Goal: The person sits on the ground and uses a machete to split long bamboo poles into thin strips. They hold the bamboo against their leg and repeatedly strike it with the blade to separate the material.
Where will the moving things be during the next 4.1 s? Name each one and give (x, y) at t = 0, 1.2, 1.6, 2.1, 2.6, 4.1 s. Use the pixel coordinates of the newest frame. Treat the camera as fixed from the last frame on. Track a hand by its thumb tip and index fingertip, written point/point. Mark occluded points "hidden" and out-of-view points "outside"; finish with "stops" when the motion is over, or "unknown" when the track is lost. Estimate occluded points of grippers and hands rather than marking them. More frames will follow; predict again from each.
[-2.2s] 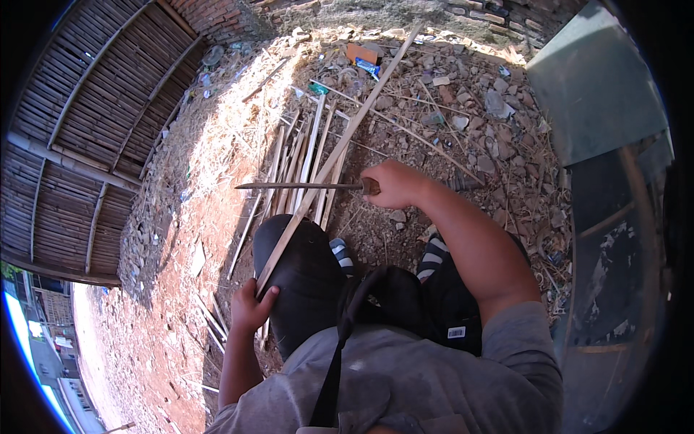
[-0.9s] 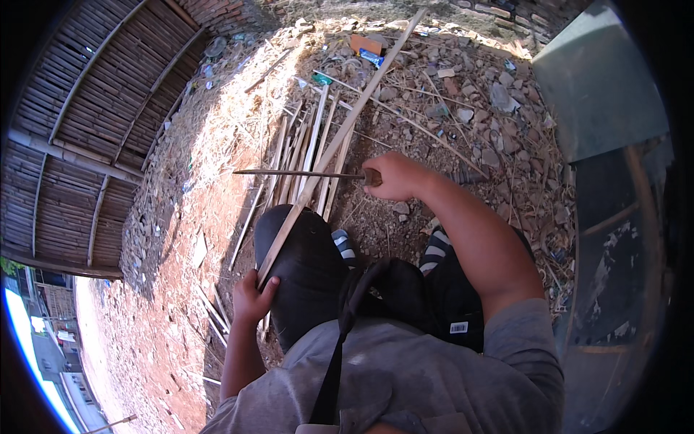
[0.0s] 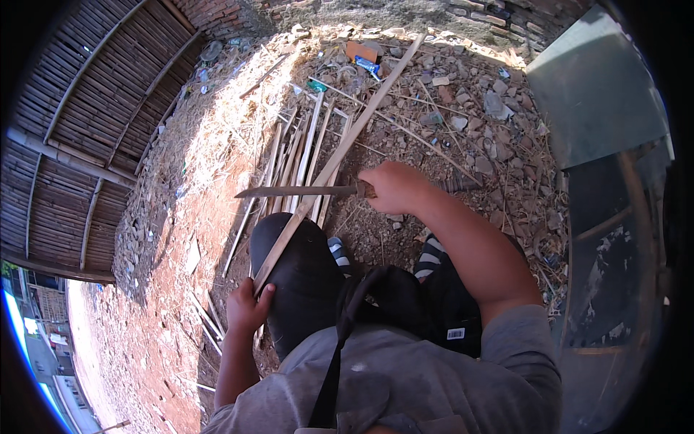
machete: (307, 191) (430, 81) (438, 54) (493, 121) (532, 128) (500, 96)
flat bamboo strip: (337, 158) (215, 365) (201, 362) stops
left hand: (273, 285)/(253, 295) (254, 413)/(246, 421) (268, 353)/(270, 359) (283, 282)/(274, 278) (297, 272)/(290, 271) (262, 277)/(259, 285)
right hand: (371, 199)/(377, 185) (434, 129)/(443, 134) (446, 115)/(457, 118) (497, 151)/(505, 159) (521, 135)/(524, 147) (493, 136)/(500, 143)

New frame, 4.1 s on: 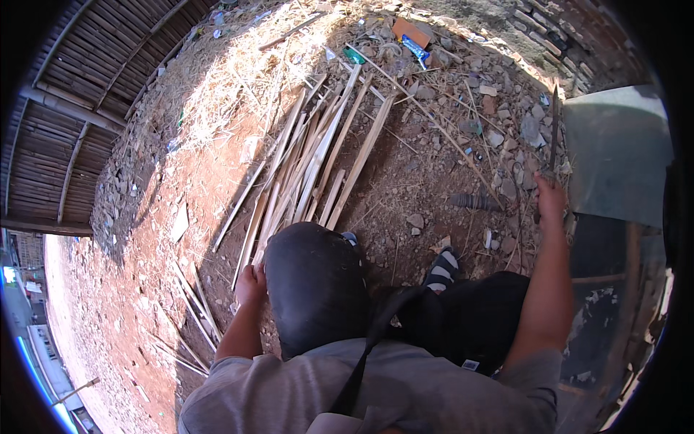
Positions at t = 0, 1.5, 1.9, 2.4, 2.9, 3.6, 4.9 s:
machete: (554, 139) (388, 190) (366, 202) (418, 144) (429, 130) (567, 117) (504, 107)
bamboo strip with loose fibers: (291, 179) (376, 164) (375, 194) (324, 208) (287, 137) (541, 98) (373, 70)
left hand: (260, 266)/(255, 273) (278, 319)/(270, 324) (296, 306)/(283, 312) (254, 253)/(240, 255) (282, 177)/(275, 150) (481, 229)/(468, 188) (272, 252)/(272, 260)
right hand: (536, 174)/(538, 183) (446, 218)/(453, 206) (440, 223)/(445, 209) (468, 194)/(480, 178) (469, 194)/(477, 183) (502, 164)/(498, 164) (504, 191)/(511, 174)

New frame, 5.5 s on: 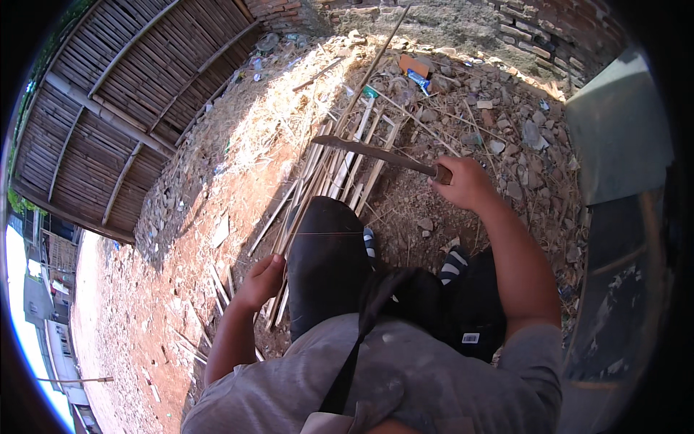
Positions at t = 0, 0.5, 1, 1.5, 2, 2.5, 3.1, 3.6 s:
machete: (382, 155) (410, 134) (379, 161) (366, 175) (365, 191) (359, 200) (356, 206) (363, 196)
bamboo strip with loose fibers: (338, 132) (322, 111) (381, 139) (387, 145) (391, 165) (384, 165) (387, 177) (386, 171)
left hand: (279, 256)/(286, 273) (273, 246)/(280, 264) (301, 256)/(299, 274) (301, 259)/(295, 271) (296, 271)/(289, 281) (294, 277)/(286, 288) stops
right hand: (434, 183)/(440, 172) (454, 167)/(458, 153) (439, 182)/(440, 168) (429, 185)/(435, 174) (426, 195)/(427, 185) (419, 202)/(425, 191) (420, 203)/(424, 195) (424, 204)/(423, 191)

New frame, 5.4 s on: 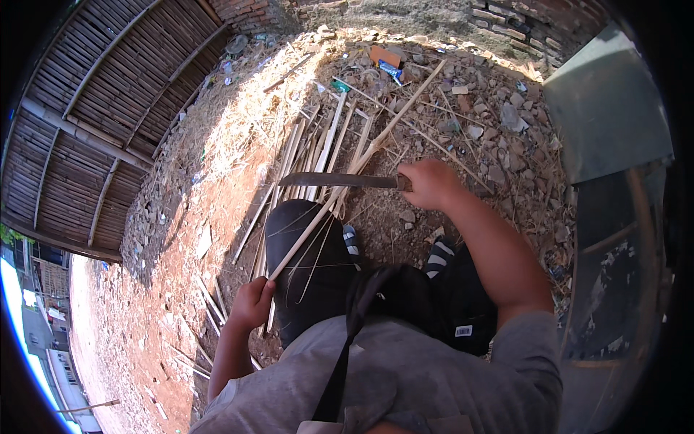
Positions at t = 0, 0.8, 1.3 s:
machete: (345, 180) (329, 209) (366, 150)
right hand: (404, 192)/(408, 181) (395, 199)/(393, 187) (420, 172)/(422, 160)

